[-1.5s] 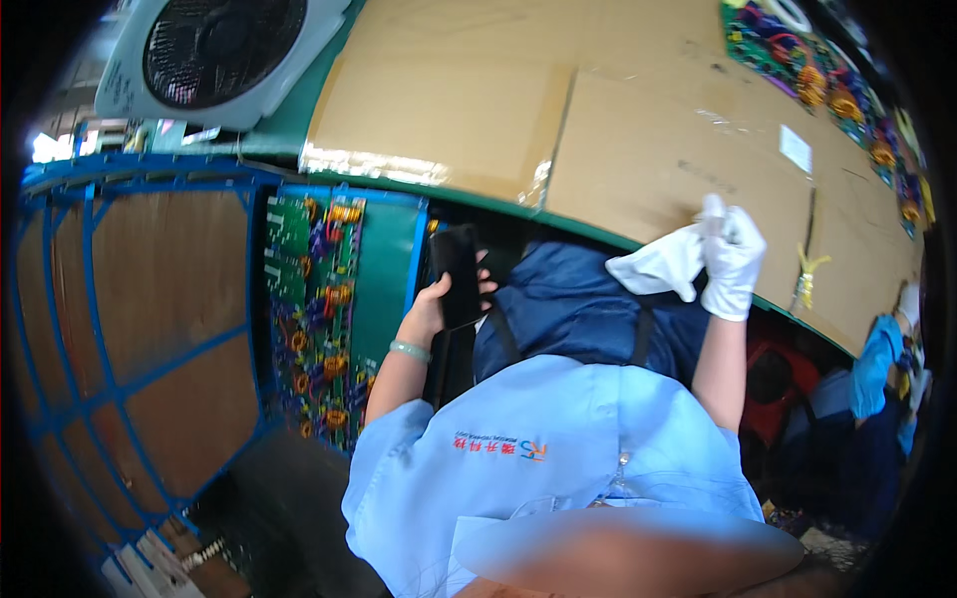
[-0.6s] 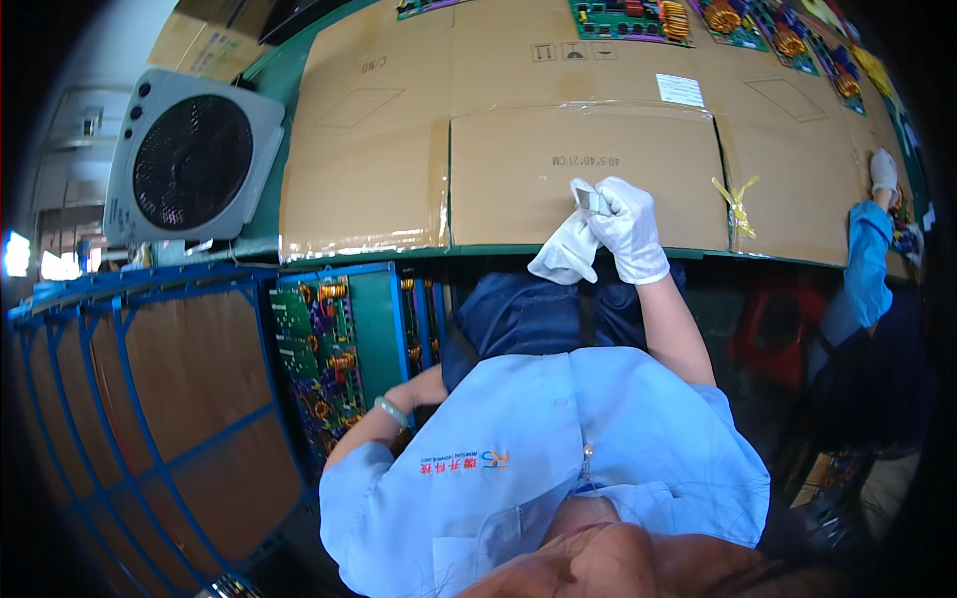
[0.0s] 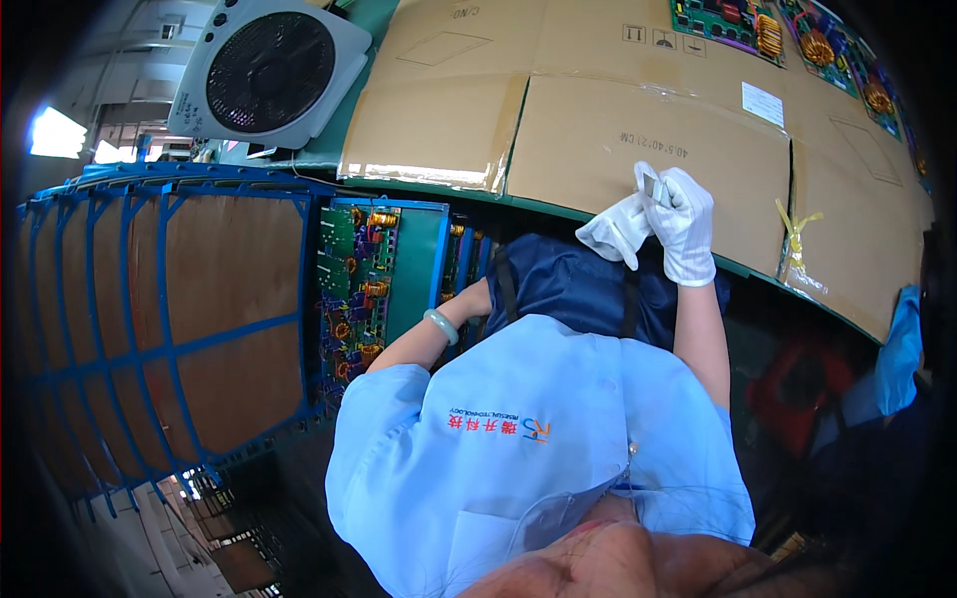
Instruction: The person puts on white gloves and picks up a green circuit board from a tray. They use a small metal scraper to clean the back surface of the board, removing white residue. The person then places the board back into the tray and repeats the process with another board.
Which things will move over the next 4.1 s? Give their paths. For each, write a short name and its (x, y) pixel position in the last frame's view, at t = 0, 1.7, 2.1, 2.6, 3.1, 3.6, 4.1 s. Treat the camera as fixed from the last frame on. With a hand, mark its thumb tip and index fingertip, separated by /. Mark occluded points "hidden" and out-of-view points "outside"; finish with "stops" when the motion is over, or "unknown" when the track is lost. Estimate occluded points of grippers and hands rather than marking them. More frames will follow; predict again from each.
white glove: (619, 227) (634, 210) (591, 212) (504, 165) (518, 152) (507, 149) (477, 166)
small metal scraper blade: (656, 191) (695, 126) (662, 113) (602, 117) (487, 234) (470, 223) (454, 245)
left hand: (510, 297)/(510, 273) (489, 288)/(497, 278) (544, 227)/(563, 226) (460, 199)/(481, 175) (459, 232)/(490, 195) (470, 197)/(478, 175) (456, 173)/(457, 139)
right hand: (644, 183)/(663, 194) (664, 123)/(665, 137) (616, 102)/(615, 134) (596, 121)/(595, 110) (492, 228)/(488, 201) (480, 220)/(470, 193) (467, 235)/(460, 217)

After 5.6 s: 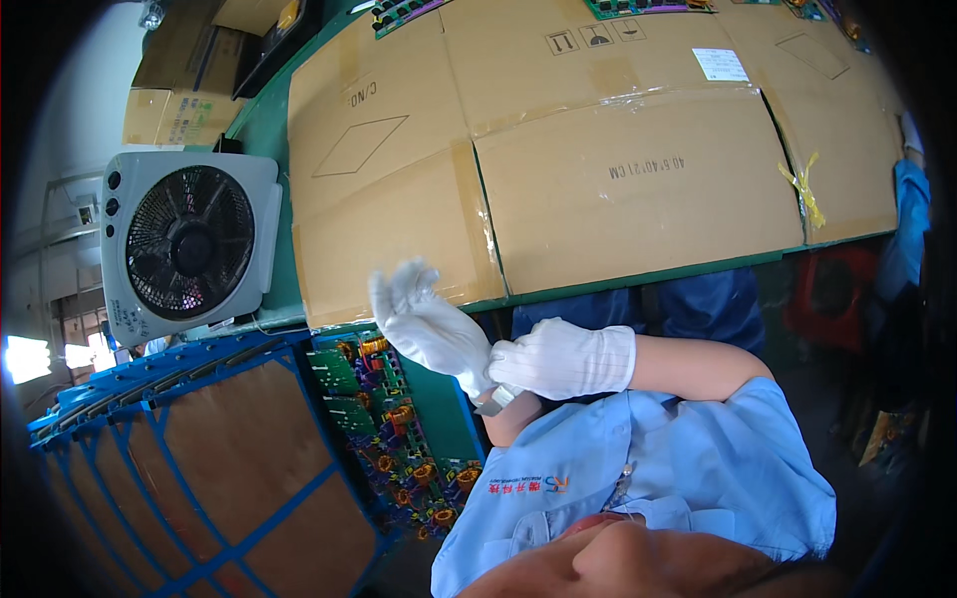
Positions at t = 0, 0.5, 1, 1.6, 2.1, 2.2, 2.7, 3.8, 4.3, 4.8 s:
small metal scraper blade: (495, 399) outside (679, 47) (568, 213) (722, 147) (719, 160) hidden hidden hidden hidden
green circuit board with coil and capacitors: (648, 6) (648, 6) outside (614, 203) stops
left hand: (384, 312)/(384, 273) (465, 238)/(470, 242) (473, 234)/(471, 237) (454, 241)/(466, 240) (455, 246)/(466, 244) (454, 246)/(466, 244) (535, 240)/(549, 225) (554, 262)/(561, 250) (551, 263)/(562, 239) (548, 265)/(556, 243)
right hand: (510, 379)/(509, 370) outside outside (580, 183)/(543, 190) (700, 158)/(691, 128) (700, 173)/(690, 140) (726, 213)/(721, 200) (746, 235)/(728, 231) (753, 233)/(736, 226) (729, 246)/(738, 223)

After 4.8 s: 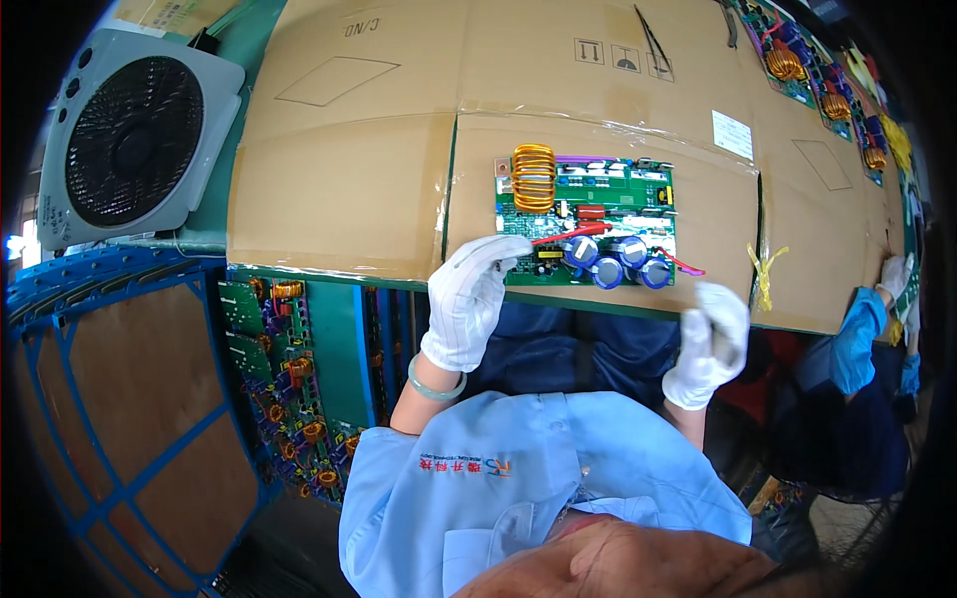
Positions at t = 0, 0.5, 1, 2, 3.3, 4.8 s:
green circuit board with coil and capacitors: (586, 221) (586, 220) (586, 264) (589, 268) (587, 317) (593, 329)
left hand: (501, 262)/(518, 244) (510, 274)/(518, 255) (516, 363)/(540, 349) (487, 362)/(510, 336) (563, 299)/(555, 224) (567, 296)/(546, 222)
right hand: (684, 305)/(701, 288) (633, 273)/(646, 229) (642, 310)/(662, 280) (646, 312)/(663, 278) (751, 319)/(752, 278) (581, 233)/(597, 227)

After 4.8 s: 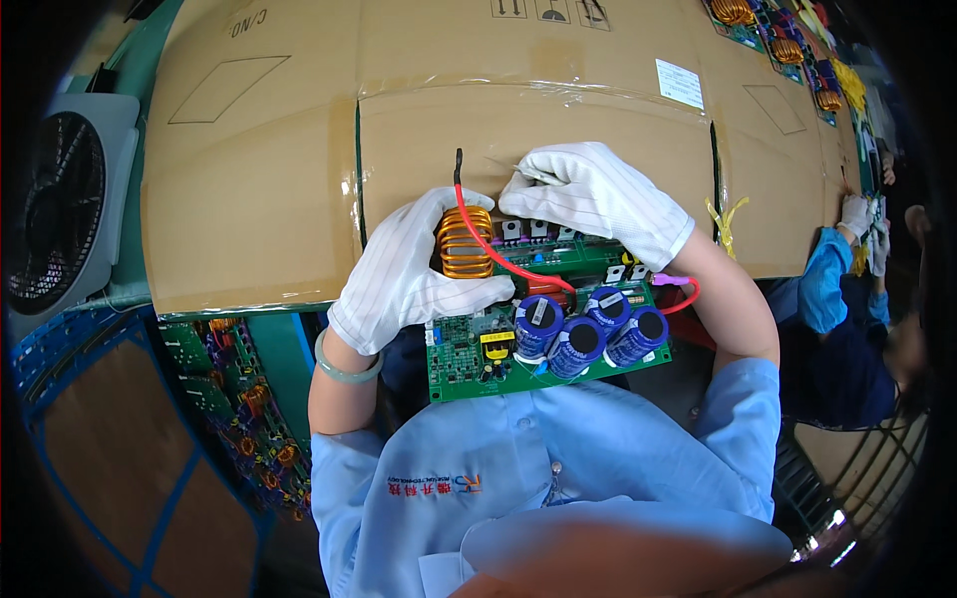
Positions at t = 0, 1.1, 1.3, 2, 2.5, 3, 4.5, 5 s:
small metal scraper blade: (519, 173) (555, 200) (557, 199) (607, 185) (617, 209) (664, 198) (595, 217) (604, 219)
green circuit board with coil and capacitors: (546, 314) (542, 312) (546, 310) (544, 309) (543, 306) (547, 304) (535, 300) (516, 283)
left hand: (513, 291)/(476, 208) (499, 287)/(470, 209) (500, 286)/(470, 209) (496, 291)/(470, 212) (495, 283)/(470, 207) (496, 280)/(468, 206) (476, 267)/(446, 194) (461, 237)/(447, 187)
right hand: (518, 215)/(536, 203) (546, 226)/(572, 213) (549, 223)/(573, 209) (586, 222)/(633, 203) (596, 235)/(606, 207) (635, 206)/(629, 191) (593, 267)/(601, 230) (570, 254)/(589, 227)

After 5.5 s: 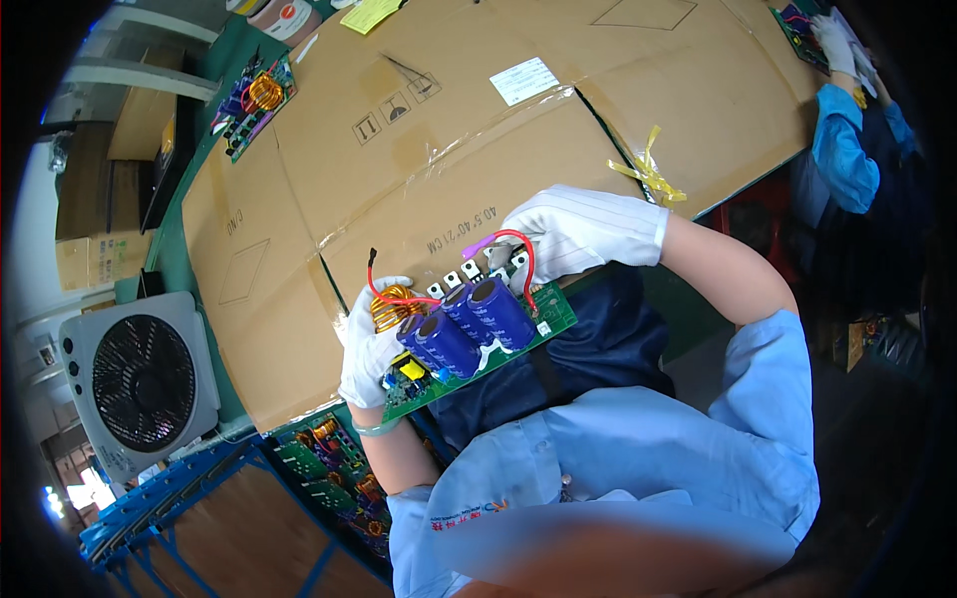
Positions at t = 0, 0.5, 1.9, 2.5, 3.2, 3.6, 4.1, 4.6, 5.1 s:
small metal scraper blade: (501, 251) (570, 157) (556, 127) (569, 128) hidden hidden (575, 159) (597, 194) (611, 235)
green circuit board with coil and capacitors: (468, 332) (470, 323) (476, 334) (475, 331) (485, 338) (489, 343) (471, 303) (445, 281) (449, 279)
left hand: (421, 317)/(405, 282) (420, 316)/(408, 282) (425, 322)/(402, 281) (425, 325)/(405, 282) (430, 345)/(407, 292) (457, 356)/(421, 300) (446, 319)/(396, 289) (388, 321)/(371, 298) (376, 326)/(378, 307)
right hand: (523, 279)/(525, 264) (526, 202)/(513, 189) (535, 241)/(534, 228) (550, 243)/(554, 229) (530, 293)/(518, 253) (552, 305)/(564, 273) (562, 188)/(562, 176) (560, 196)/(554, 162) (559, 220)/(558, 177)

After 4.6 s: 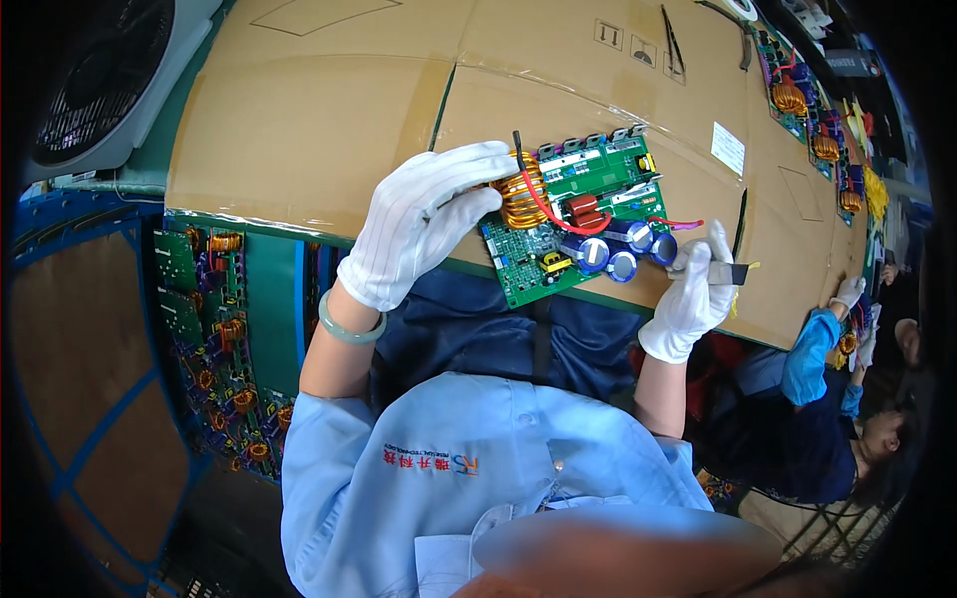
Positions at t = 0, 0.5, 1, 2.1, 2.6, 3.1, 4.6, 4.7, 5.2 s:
small metal scraper blade: (724, 274) (702, 304) (710, 313) (734, 306) (690, 270) (675, 287) (552, 271) (575, 258) (551, 277)
green circuit board with coil and capacitors: (576, 217) (573, 216) (573, 215) (583, 217) (530, 153) (520, 162) hidden hidden hidden
left hand: (497, 201)/(510, 166) (468, 192)/(493, 177) (462, 193)/(487, 179) (523, 220)/(536, 190) (434, 145)/(478, 135) (382, 186)/(418, 166) unknown
right hand: (703, 249)/(713, 223) (677, 258)/(699, 231) (682, 263)/(693, 246) (713, 259)/(712, 231) (656, 237)/(647, 210) (633, 259)/(637, 219) (558, 297)/(576, 268) (581, 282)/(593, 258) (556, 304)/(575, 277)

